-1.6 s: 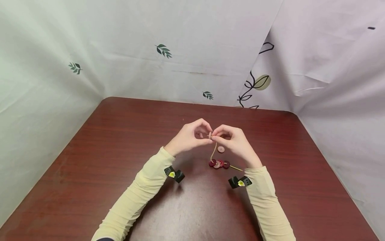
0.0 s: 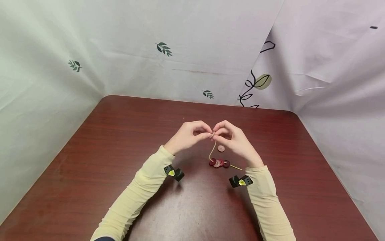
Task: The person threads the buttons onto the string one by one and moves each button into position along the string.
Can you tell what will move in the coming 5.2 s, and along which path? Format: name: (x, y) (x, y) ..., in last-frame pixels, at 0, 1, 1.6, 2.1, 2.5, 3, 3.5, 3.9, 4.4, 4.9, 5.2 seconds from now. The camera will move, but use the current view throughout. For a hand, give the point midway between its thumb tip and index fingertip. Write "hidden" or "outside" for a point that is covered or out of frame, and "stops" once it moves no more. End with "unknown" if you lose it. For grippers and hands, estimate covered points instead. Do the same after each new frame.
pale pink button: (213, 135) (210, 136) (209, 137) (210, 139) (209, 143) (209, 145) (209, 149) (210, 152) (210, 155) (211, 158) (211, 158)
right hand: (211, 135) (208, 136) (207, 138) (207, 141) (207, 145) (207, 148) (207, 153) (208, 155) (208, 157) (209, 161) (209, 162)

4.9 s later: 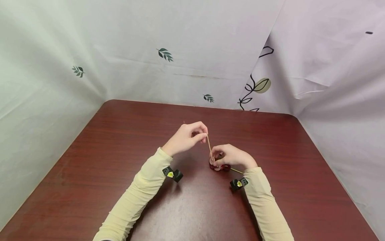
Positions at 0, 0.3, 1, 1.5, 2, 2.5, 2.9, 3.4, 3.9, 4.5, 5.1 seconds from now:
yellow string with red buttons: (213, 160) (213, 159) (210, 159) (209, 159) (212, 159) (213, 160) (216, 159) (220, 161) stops
left hand: (204, 137) (205, 137) (205, 136) (207, 139) (210, 141) (210, 141) (215, 143) (220, 151) (221, 152) (221, 154) (214, 154)
right hand: (210, 164) (210, 165) (211, 163) (209, 142) (210, 144) (212, 147) (217, 149) (225, 151) stops

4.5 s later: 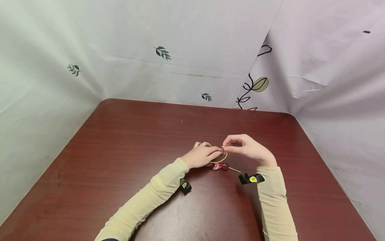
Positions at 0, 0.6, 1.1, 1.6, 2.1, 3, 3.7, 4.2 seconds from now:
yellow string with red buttons: (218, 162) (219, 163) (219, 163) (219, 163) (219, 165) (214, 160) (211, 159) (211, 158)
pale pink button: (220, 151) hidden hidden hidden hidden (204, 137) stops
left hand: (220, 153) (212, 154) (205, 156) (204, 149) (202, 141) stops
right hand: (222, 151) (222, 152) (222, 152) (221, 152) (220, 153) (217, 147) (211, 141) (209, 142)

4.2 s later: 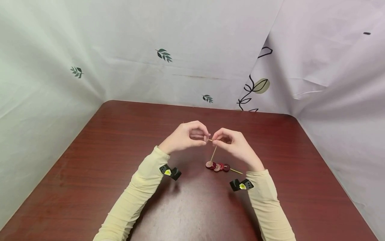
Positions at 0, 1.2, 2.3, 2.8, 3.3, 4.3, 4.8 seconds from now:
pale pink button: (206, 139) (207, 141) (208, 141) (211, 141) (213, 141) (211, 142) (209, 142)

